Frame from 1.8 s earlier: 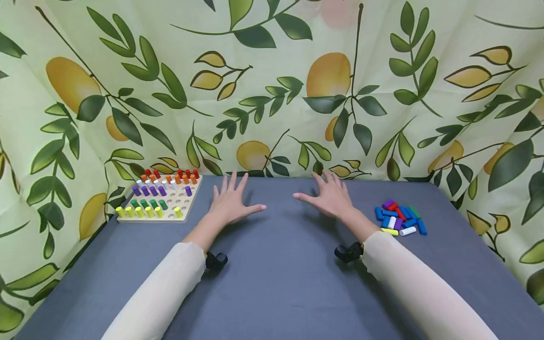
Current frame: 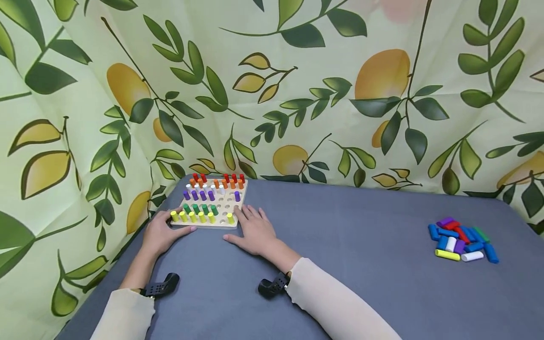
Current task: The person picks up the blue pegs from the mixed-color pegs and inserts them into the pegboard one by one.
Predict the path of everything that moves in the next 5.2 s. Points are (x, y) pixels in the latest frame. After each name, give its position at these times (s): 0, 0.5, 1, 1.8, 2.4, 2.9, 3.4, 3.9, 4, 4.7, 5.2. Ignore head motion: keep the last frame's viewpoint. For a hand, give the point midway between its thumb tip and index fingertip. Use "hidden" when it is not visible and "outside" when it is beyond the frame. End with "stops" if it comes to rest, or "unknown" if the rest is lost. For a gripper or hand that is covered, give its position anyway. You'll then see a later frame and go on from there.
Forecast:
wooden pegboard with colored pegs: (211, 202) (243, 209) (285, 211) (340, 211) stops
blue peg: (469, 234) (469, 234) (469, 234) (469, 234) (469, 234) (469, 234) (469, 234) (466, 229) (466, 229) (464, 220) (438, 208)
left hand: (186, 218) (217, 226) (261, 226) (316, 228) stops
right hand: (230, 223) (264, 230) (312, 233) (372, 233) (386, 226) (469, 206) (478, 220) (474, 228) (473, 229) (467, 219) (439, 207)

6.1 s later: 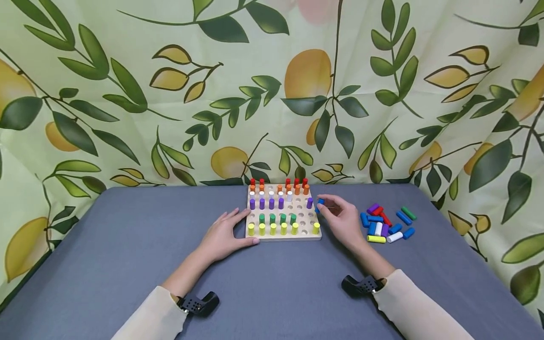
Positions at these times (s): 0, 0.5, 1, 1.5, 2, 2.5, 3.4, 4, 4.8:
blue peg: (320, 205) (315, 209) stops
blue peg: (365, 219) (365, 219) (365, 219) (365, 219) (365, 219) (365, 219) (365, 219) (365, 219) (350, 215)
right hand: (322, 201) (319, 207) (317, 208) (316, 208) (313, 211) (320, 209) (370, 193) (369, 216) (353, 216)

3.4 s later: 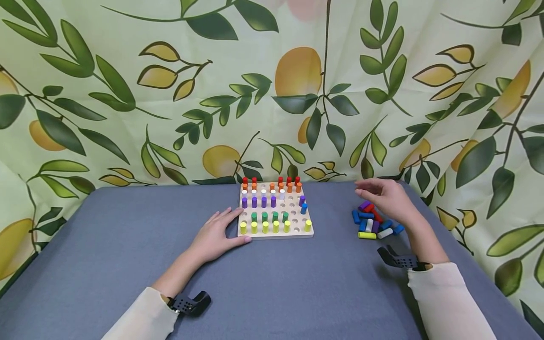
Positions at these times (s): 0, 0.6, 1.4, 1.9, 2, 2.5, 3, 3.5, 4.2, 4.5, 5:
blue peg: (355, 216) (355, 216) (341, 213) (338, 212) (339, 212) (340, 209) (337, 203) (328, 198) (305, 193) (296, 191) (296, 198)
right hand: (360, 190) (360, 213) (344, 214) (342, 213) (342, 214) (345, 211) (339, 204) (329, 199) (306, 191) (297, 189) (298, 196)

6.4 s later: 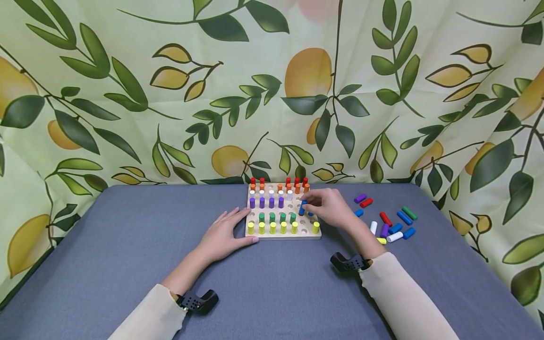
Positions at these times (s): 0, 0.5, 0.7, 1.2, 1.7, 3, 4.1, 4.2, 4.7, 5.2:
blue peg: (359, 213) (359, 213) (359, 213) (359, 213) (359, 213) (359, 213) (344, 213) (343, 212) (333, 210) (329, 209)
right hand: (305, 205) (304, 207) (304, 207) (303, 211) (314, 203) (364, 206) (348, 214) (347, 214) (336, 212) (332, 212)

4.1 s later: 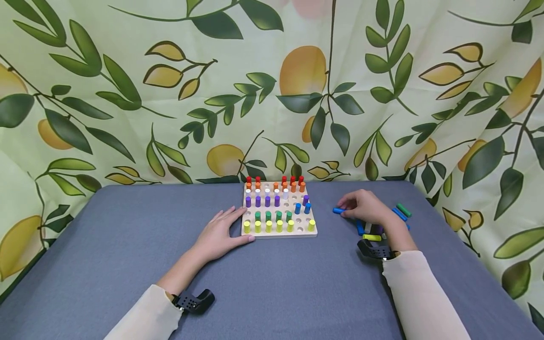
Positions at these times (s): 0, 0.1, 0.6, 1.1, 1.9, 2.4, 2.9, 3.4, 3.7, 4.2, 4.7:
blue peg: (339, 211) (338, 210) (329, 208) (324, 207) (323, 198) (316, 192) (300, 190) (292, 195) (289, 198) (288, 204) (288, 206)
right hand: (343, 212) (342, 212) (332, 210) (327, 210) (325, 200) (319, 195) (302, 192) (293, 196) (292, 197) (291, 203) (290, 208)

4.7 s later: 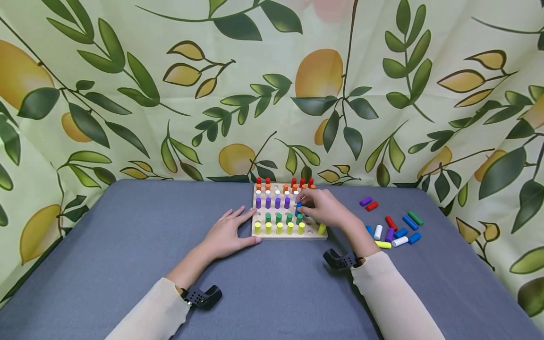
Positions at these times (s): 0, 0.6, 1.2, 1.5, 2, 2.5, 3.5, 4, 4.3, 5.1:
blue peg: (414, 238) (414, 238) (414, 238) (414, 238) (414, 238) (414, 238) (415, 239) (423, 242) (423, 242) (396, 214)
right hand: (300, 209) (300, 212) (304, 209) (314, 199) (368, 189) (403, 221) (418, 242) (421, 244) (420, 243) (397, 219)

